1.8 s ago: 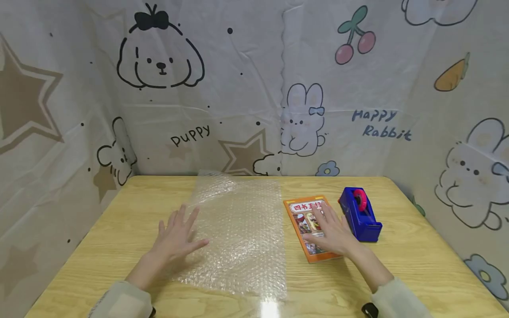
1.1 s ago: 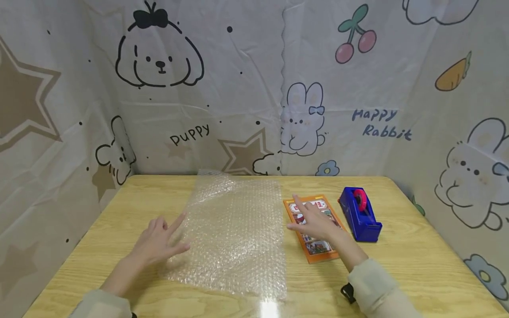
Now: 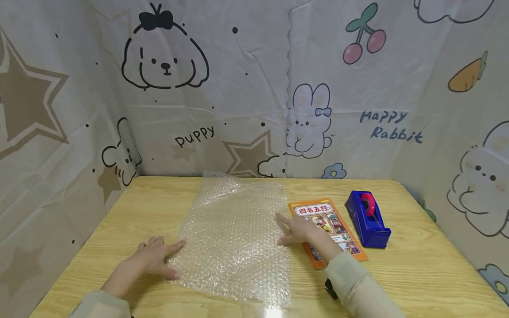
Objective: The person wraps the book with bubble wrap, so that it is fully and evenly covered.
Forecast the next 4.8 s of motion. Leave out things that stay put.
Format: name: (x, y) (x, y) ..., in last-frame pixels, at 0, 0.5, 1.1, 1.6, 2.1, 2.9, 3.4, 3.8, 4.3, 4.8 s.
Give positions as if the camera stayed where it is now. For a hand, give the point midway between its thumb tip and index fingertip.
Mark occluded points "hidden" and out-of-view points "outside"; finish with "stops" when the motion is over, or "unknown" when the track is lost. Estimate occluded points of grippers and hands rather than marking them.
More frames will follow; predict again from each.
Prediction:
left hand: (184, 256) (184, 255) (184, 253) (184, 250) (185, 248) (187, 243) (188, 239) (188, 237) stops

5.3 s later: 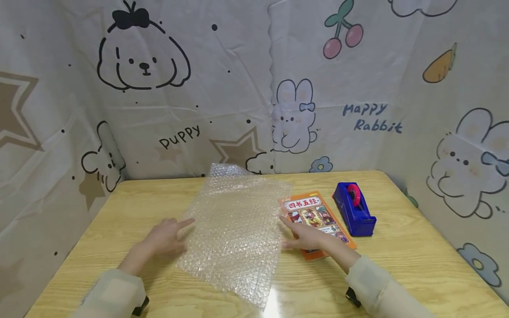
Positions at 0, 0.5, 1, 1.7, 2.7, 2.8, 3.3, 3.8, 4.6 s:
orange illustrated book: (315, 223) (315, 223) (315, 223) (315, 225) (315, 225) (315, 225) (316, 222) (316, 217) (310, 210)
left hand: (193, 232) (254, 237) (293, 238) (298, 236) (305, 226) (302, 225) (298, 228) (296, 220) (284, 217)
right hand: (280, 228) (305, 228) (323, 232) (330, 230) (331, 235) (331, 235) (332, 233) (332, 227) (331, 212)

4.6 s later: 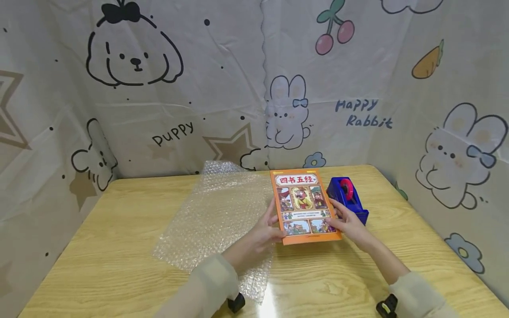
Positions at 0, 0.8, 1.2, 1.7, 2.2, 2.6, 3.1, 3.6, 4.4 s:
orange illustrated book: (305, 205) (277, 208) (258, 212) (238, 213) (232, 213) stops
left hand: (279, 212) (250, 218) (233, 219) (214, 221) (208, 221) (207, 220) (208, 221) (208, 221) (207, 227)
right hand: (325, 206) (297, 210) (277, 212) (256, 212) (248, 214) stops

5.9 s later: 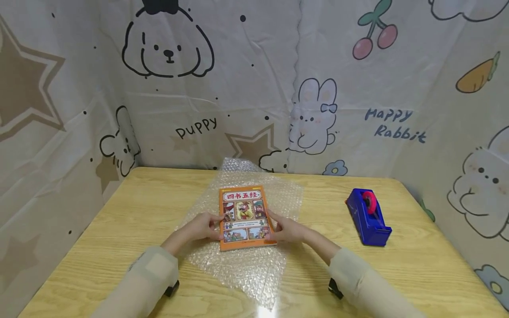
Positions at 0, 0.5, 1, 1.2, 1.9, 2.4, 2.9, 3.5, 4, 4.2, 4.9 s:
clear bubble wrap sheet: (242, 224) (242, 224) (242, 224) (242, 224) (243, 218) (244, 215) (244, 215) (245, 216) (245, 216) (245, 215) (253, 221)
orange illustrated book: (246, 216) (245, 217) (245, 217) (245, 217) (245, 217) (245, 217) (245, 217) (245, 217) (247, 217) (247, 217) (255, 223)
left hand: (225, 224) (225, 224) (225, 224) (226, 225) (225, 226) (229, 221) (228, 224) (228, 227) (227, 226) (228, 226) (236, 233)
right hand: (265, 220) (268, 267) (268, 269) (267, 267) (268, 238) (265, 230) (268, 225) (271, 227) (266, 226) (266, 228) (275, 240)

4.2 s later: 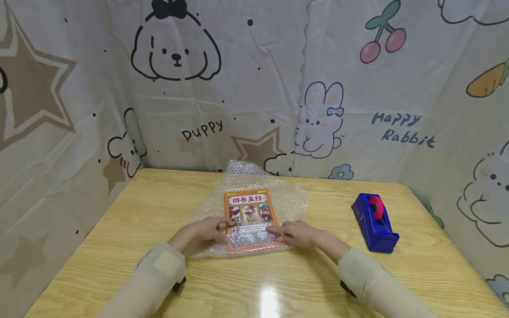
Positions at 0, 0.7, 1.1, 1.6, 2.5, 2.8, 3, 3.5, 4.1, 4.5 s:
clear bubble wrap sheet: (250, 218) (258, 224) (266, 234) (274, 244) (275, 246) (274, 246) (274, 247) (274, 244) (275, 247) (275, 249)
orange illustrated book: (252, 220) (260, 226) (268, 235) (276, 246) stops
left hand: (232, 229) (241, 236) (248, 244) (252, 255) (259, 262) stops
right hand: (271, 232) (280, 244) (288, 255) (295, 270) (295, 271) (292, 239) (293, 208) (293, 197) (288, 209) (290, 227)

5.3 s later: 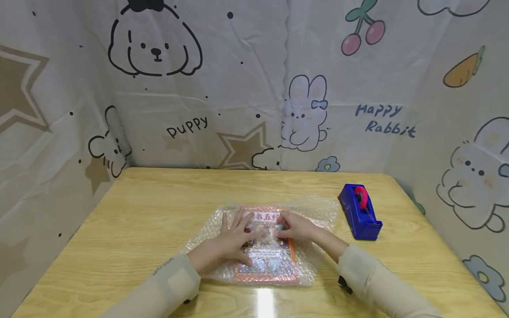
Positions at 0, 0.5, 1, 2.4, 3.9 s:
right hand: (275, 227) (290, 210) (299, 207) (321, 221) (267, 218)

